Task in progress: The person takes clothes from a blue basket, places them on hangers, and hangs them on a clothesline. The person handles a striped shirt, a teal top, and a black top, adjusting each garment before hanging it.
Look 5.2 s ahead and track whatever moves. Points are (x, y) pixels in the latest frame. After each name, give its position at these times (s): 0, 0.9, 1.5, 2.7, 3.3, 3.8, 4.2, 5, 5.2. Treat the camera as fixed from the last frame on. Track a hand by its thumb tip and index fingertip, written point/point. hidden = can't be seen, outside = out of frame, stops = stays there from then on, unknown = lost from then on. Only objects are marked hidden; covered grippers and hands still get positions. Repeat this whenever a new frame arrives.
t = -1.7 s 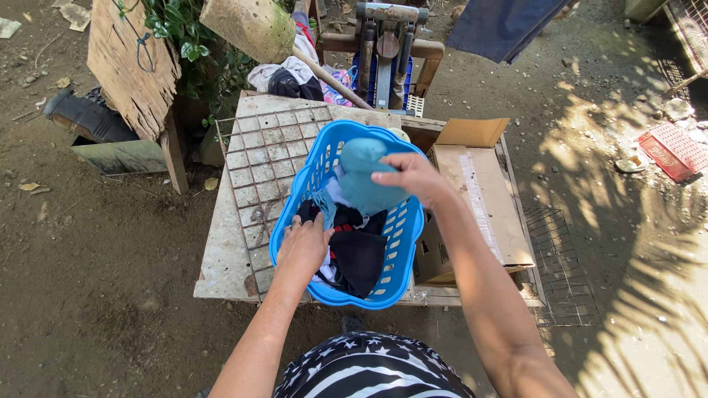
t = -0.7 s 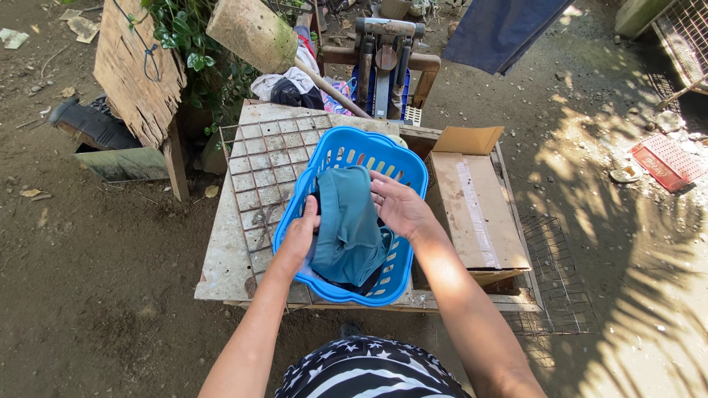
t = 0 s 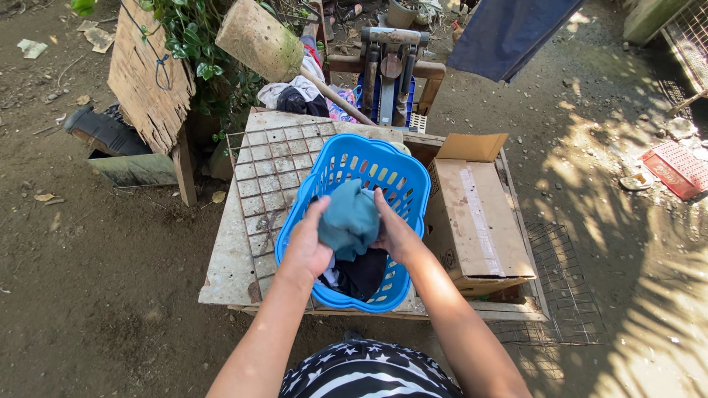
teal sports top: (350, 219) (364, 207) (361, 195) (422, 164) (343, 168) (327, 198) (327, 180) (180, 237) (72, 346)
left hand: (322, 200)/(335, 202) (336, 194)/(345, 191) (322, 181)/(323, 175) (367, 198)/(371, 208) (299, 26)/(300, 15) (314, 66)/(317, 28) (320, 106)/(297, 97) outside outside
right hand: (382, 198)/(367, 213) (397, 177)/(391, 165) (394, 182)/(390, 172) (438, 33)/(407, 49) (401, 132)/(380, 119) (347, 96)/(336, 108) (369, 31)/(347, 35) outside (55, 9)/(101, 43)

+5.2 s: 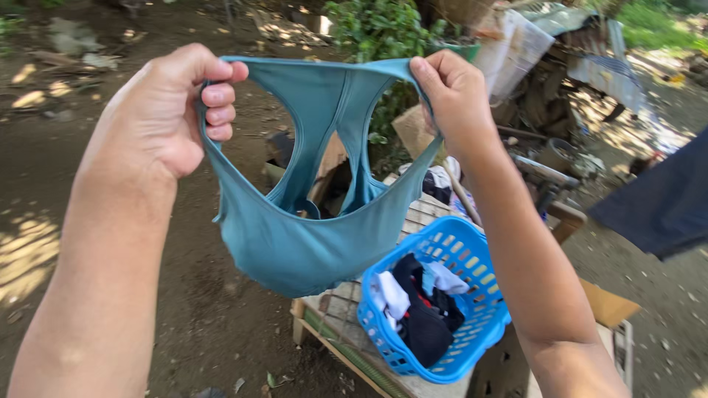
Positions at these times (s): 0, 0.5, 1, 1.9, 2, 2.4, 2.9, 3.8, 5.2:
teal sports top: (315, 199) (163, 259) (92, 260) (72, 197) (92, 189) (118, 178) (78, 191) (107, 216) (21, 307)
white plastic hanger: hidden hidden hidden hidden hidden outside outside (187, 61) (71, 173)
left hand: (226, 67)/(231, 75) (9, 154)/(25, 152) outside (12, 17)/outside (16, 14)/outside (33, 21)/(25, 2) (31, 23)/(20, 0) (46, 48)/(38, 20) outside
right hand: (417, 64)/(418, 82) (246, 135)/(249, 138) (153, 125)/(149, 108) unknown

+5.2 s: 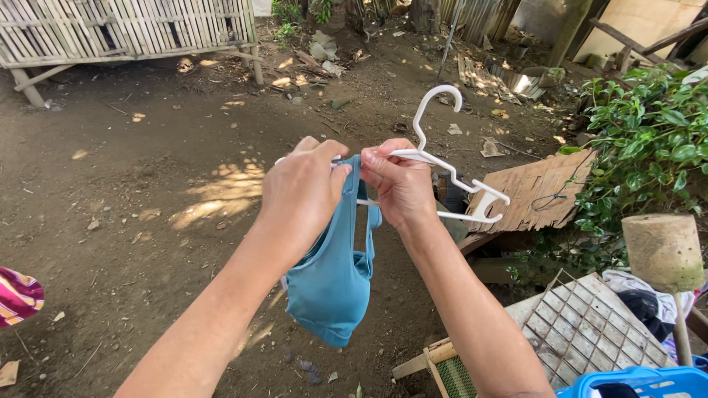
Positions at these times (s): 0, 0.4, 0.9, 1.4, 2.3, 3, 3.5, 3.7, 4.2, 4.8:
teal sports top: (332, 265) (325, 258) (304, 268) (305, 271) (297, 254) (333, 230) (345, 244) (346, 225) (336, 224) (344, 224)
white plastic hanger: (409, 177) (399, 168) (379, 158) (304, 206) (304, 188) (347, 149) (353, 156) (356, 150) (343, 136) (320, 138)
left hand: (346, 171)/(339, 156) (343, 171)/(336, 165) (313, 169)/(310, 163) (236, 212)/(238, 206) (244, 207)/(241, 200) (284, 160)/(280, 153) (297, 162)/(293, 158) (301, 162)/(296, 159) (284, 145)/(280, 141) (264, 151)/(259, 147)
right hand: (371, 155)/(383, 152) (368, 153)/(373, 140) (339, 225)/(342, 225) (377, 194)/(369, 190) (356, 186)/(356, 178) (328, 274)/(331, 240) (327, 277)/(332, 271) (347, 261)/(349, 242) (373, 281)/(368, 233) (395, 241)/(387, 239)

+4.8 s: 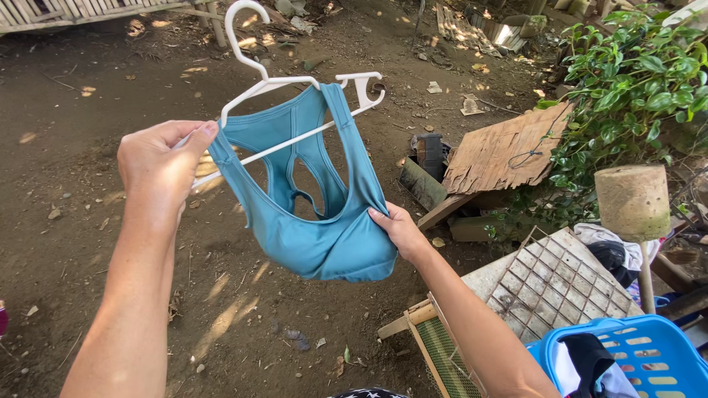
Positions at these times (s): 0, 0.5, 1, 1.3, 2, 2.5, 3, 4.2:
teal sports top: (315, 199) (329, 202) (294, 209) (217, 220) outside outside outside outside
white plastic hanger: (277, 108) (322, 120) (287, 119) (163, 54) hidden hidden hidden hidden
left hand: (214, 128)/(209, 123) (261, 138)/(256, 137) (226, 172)/(224, 164) (13, 160)/(41, 123) unknown
right hand: (372, 211)/(364, 209) (369, 205)/(378, 192) (325, 120)/(324, 104) (235, 50)/(229, 42) outside outside outside (9, 324)/(23, 272)

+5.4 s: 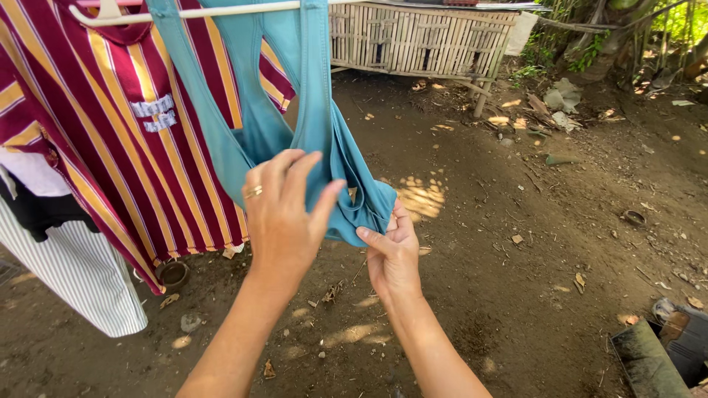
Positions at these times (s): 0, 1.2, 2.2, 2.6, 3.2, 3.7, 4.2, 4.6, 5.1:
teal sports top: (297, 144) (290, 146) (255, 141) (246, 139) (251, 142) (283, 146) (266, 151) stops
left hand: (337, 186)/(311, 156) (340, 238)/(314, 221) (320, 224)/(312, 224) (318, 226)/(312, 223) (275, 210)/(270, 207) (267, 211)/(281, 219) (283, 218)/(284, 207) (287, 223)/(269, 207) (291, 226)/(285, 213)
right hand: (359, 231)/(380, 195) (361, 227)/(359, 217) (355, 228)/(352, 225) (320, 217)/(312, 217) (305, 219)/(303, 210) (328, 188)/(315, 208) (326, 204)/(321, 217) (324, 200)/(311, 201) (315, 219)/(305, 211)

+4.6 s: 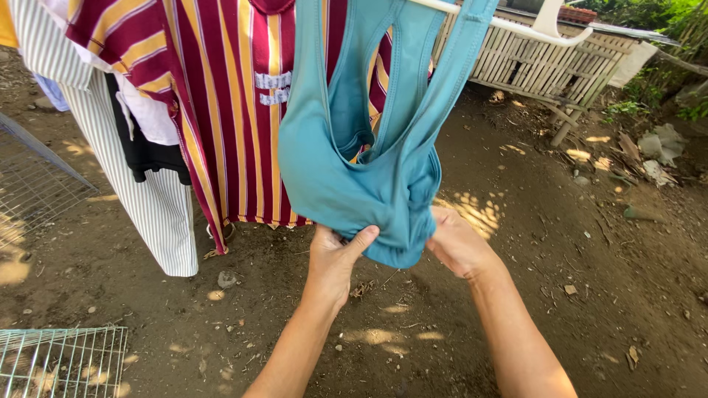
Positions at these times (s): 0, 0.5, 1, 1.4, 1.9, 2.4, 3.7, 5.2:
left hand: (372, 232)/(354, 208) (378, 238)/(372, 221) (366, 246)/(367, 241) (369, 246)/(369, 233) (354, 237)/(347, 227) (349, 244)/(344, 241) (363, 237)/(357, 220) (370, 253)/(365, 246)
right hand: (413, 217)/(397, 213) (397, 233)/(389, 221) (424, 198)/(418, 193) (424, 196)/(406, 195) (405, 240)/(401, 235) (417, 214)/(416, 211) (416, 216)/(401, 213) (418, 220)/(412, 217)

